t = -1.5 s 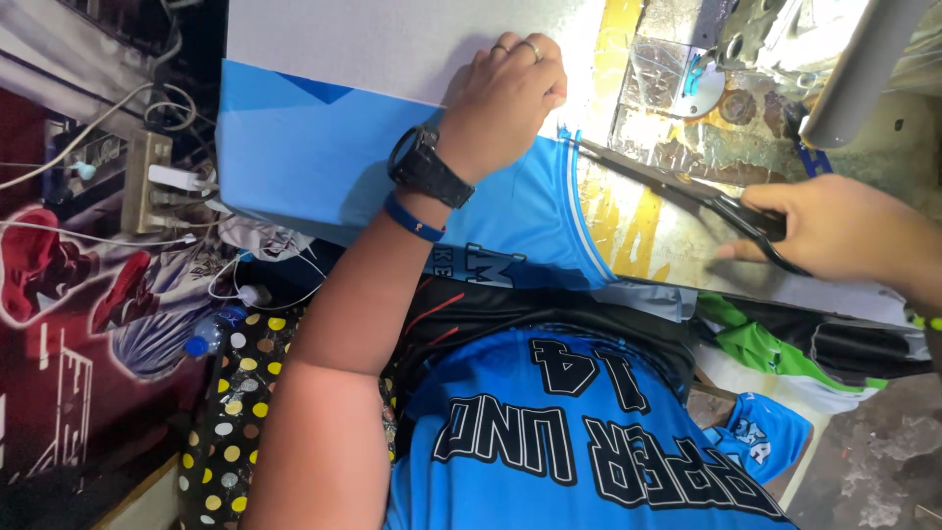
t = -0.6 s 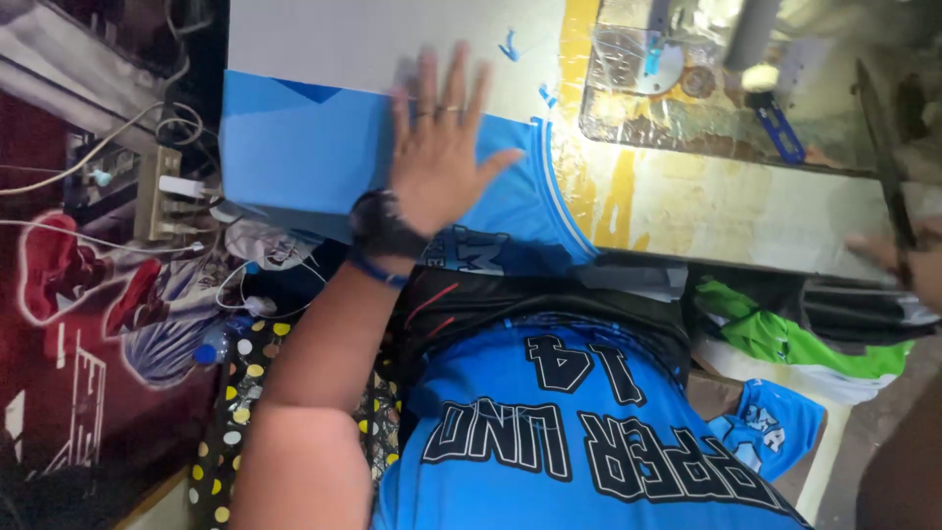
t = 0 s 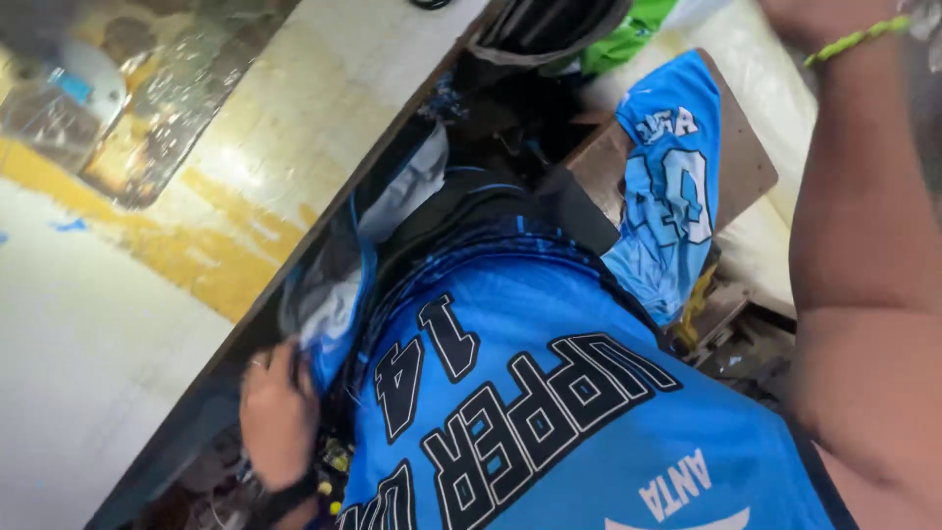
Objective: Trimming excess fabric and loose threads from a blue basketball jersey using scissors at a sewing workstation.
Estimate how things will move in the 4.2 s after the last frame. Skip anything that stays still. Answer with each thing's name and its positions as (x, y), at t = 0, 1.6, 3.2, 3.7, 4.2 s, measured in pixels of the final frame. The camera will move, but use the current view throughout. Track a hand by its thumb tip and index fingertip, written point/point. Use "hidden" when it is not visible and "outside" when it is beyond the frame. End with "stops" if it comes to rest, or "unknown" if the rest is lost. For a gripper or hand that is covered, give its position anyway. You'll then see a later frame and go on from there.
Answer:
blue jersey front panel with trim and white reverse: (346, 280) (249, 432) stops
blue jersey back panel printed DROGA: (670, 184) (61, 343) hidden outside outside
left hand: (316, 357)/(286, 358) outside unknown

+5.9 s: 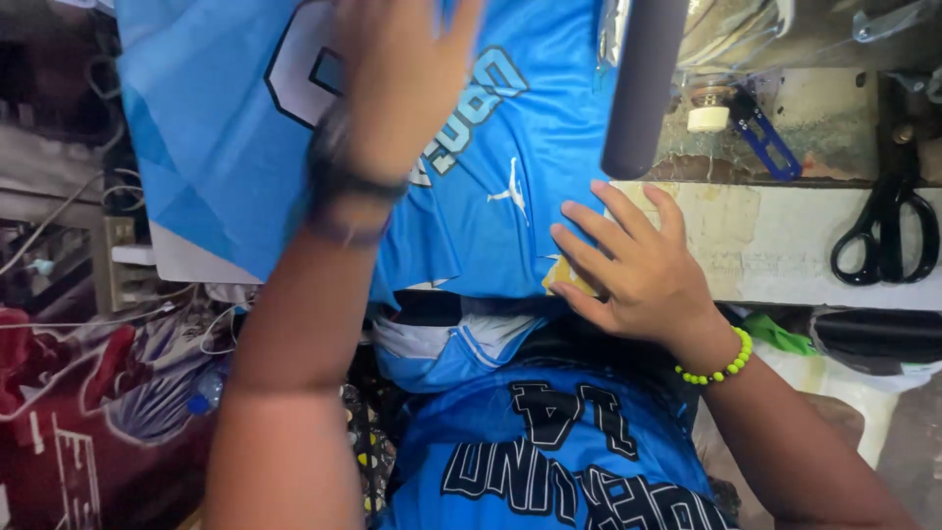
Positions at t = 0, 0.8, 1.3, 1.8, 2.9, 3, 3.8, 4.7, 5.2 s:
blue jersey front panel with trim and white reverse: (449, 346) (470, 307) (597, 308) (540, 215) (346, 140) (337, 143) (339, 160) (328, 142) (303, 168)
blue jersey back panel printed DROGA: (383, 132) (480, 254) stops
left hand: (492, 15)/(473, 32) (456, 348)/(461, 338) (357, 357)/(381, 327) (217, 182)/(219, 125) (515, 81)/(507, 87) (465, 74)/(464, 59) (165, 69)/(136, 44) (502, 57)/(509, 50) (484, 109)/(467, 22)
right hand: (556, 282)/(556, 229) (578, 305)/(579, 294) unknown

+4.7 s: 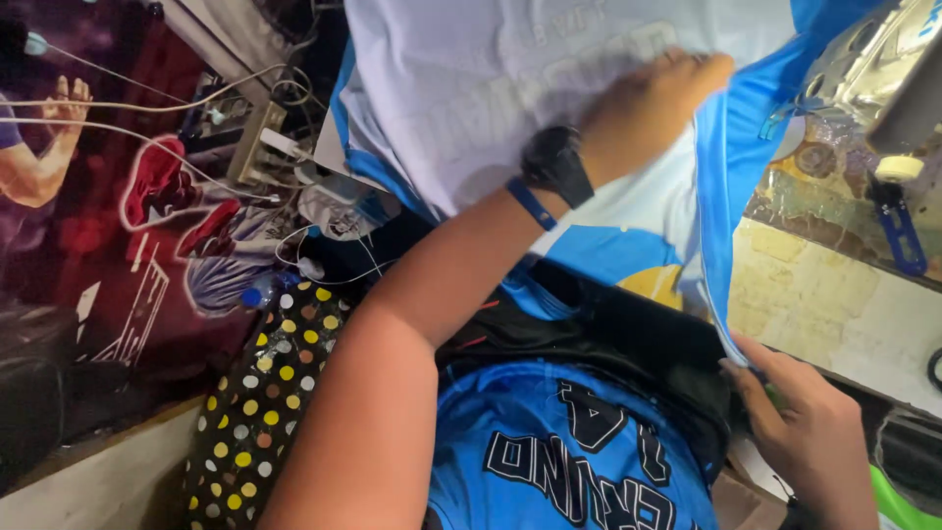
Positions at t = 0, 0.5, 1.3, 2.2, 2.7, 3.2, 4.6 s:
blue jersey front panel with trim and white reverse: (530, 110) (522, 116) (518, 108) (530, 116) (524, 120) (511, 131) (529, 134)
left hand: (701, 90)/(713, 86) (678, 124)/(716, 42) (745, 208)/(783, 117) (722, 265)/(708, 264) (676, 229)/(754, 208) (695, 282)/(718, 230) (737, 233)/(776, 199)
right hand: (741, 384)/(740, 344) (743, 379)/(728, 334) (677, 312)/(675, 296) (843, 305)/(818, 300) (819, 236)/(841, 209) (749, 375)/(759, 365) (692, 337)/(703, 314)

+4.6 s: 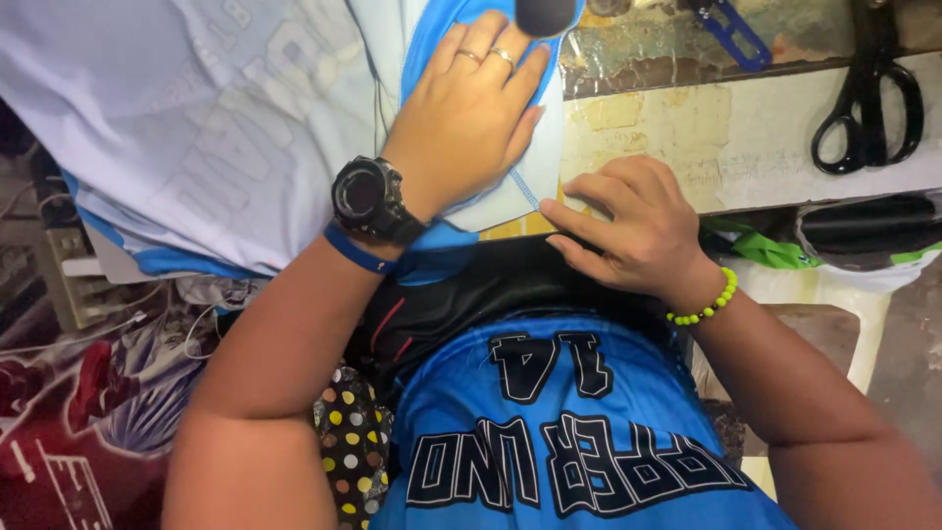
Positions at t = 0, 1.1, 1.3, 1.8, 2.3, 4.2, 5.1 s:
blue jersey front panel with trim and white reverse: (243, 125) (240, 119) (232, 119) (238, 119) (238, 96) (236, 87) (222, 99)
blue jersey back panel printed DROGA: (184, 262) (184, 262) (184, 262) (184, 262) (184, 262) (184, 262) (438, 236)
left hand: (534, 98)/(545, 41) (543, 137)/(548, 61) (552, 150)/(551, 55) (555, 154)/(549, 56) (560, 147)/(551, 53) (549, 147)/(538, 71) (553, 117)/(546, 30)
right hand: (553, 229)/(549, 202) (555, 225)/(546, 201) (556, 225)/(548, 201) (625, 14)/outside (611, 1)/(626, 14) (931, 76)/outside (936, 80)/outside

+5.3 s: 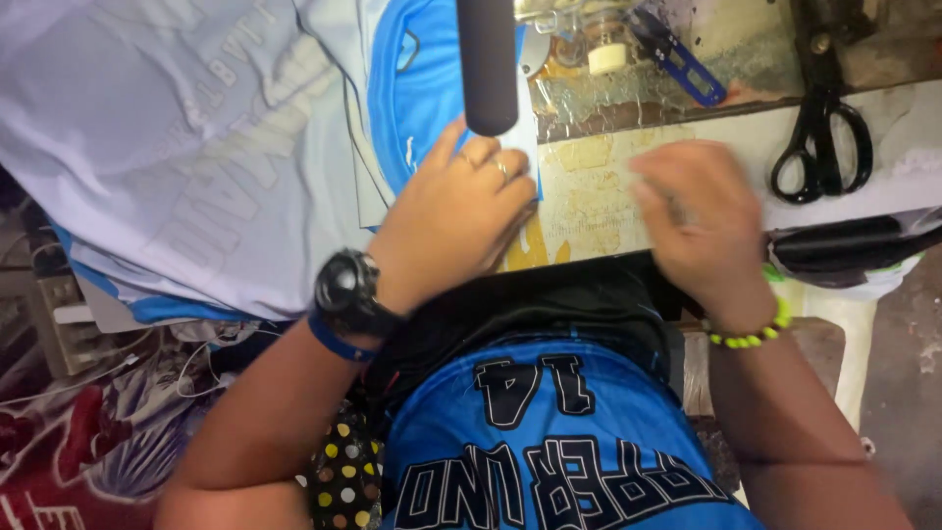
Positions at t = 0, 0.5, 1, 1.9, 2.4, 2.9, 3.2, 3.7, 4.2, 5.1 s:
blue jersey front panel with trim and white reverse: (228, 147) (214, 168) (221, 168) (219, 162) (209, 165) (206, 130) (181, 111) (198, 121) (197, 114) hidden
blue jersey back panel printed DROGA: (442, 88) (439, 97) (431, 101) (428, 267) (421, 269) (417, 221) (394, 169) (408, 8) (425, 172) hidden
left hand: (540, 212)/(526, 198) (532, 210)/(519, 179) (518, 210)/(523, 193) (488, 125)/(504, 108) (492, 124)/(506, 95) (486, 62)/(500, 36) (467, 13)/outside (491, 85)/(503, 75) (499, 85)/(505, 66) unknown
right hand: (657, 177)/(660, 150) (545, 183)/(525, 181) (534, 207)/(530, 194) (527, 204)/(527, 200) (523, 208)/(520, 204) (521, 146)/(512, 130) (518, 99)/(513, 88) (517, 80)/(533, 82) (543, 96)/(538, 69) unknown

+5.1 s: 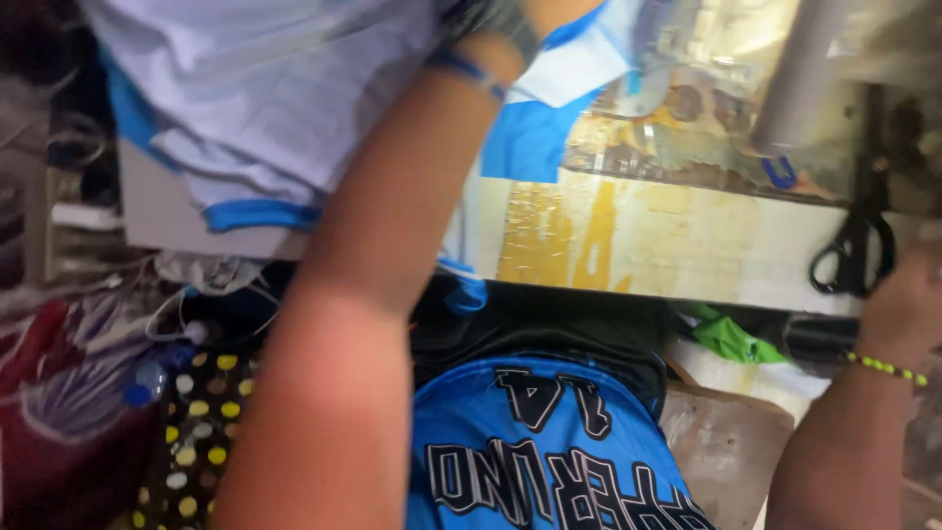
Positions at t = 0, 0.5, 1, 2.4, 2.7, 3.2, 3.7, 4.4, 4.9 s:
blue jersey front panel with trim and white reverse: hidden hidden (339, 139) (350, 151) (333, 134) (363, 162) (338, 182) (361, 185) (359, 186)
blue jersey back panel printed DROGA: hidden hidden (577, 194) (577, 194) (577, 194) (630, 133) (611, 154) (645, 166) (561, 95)

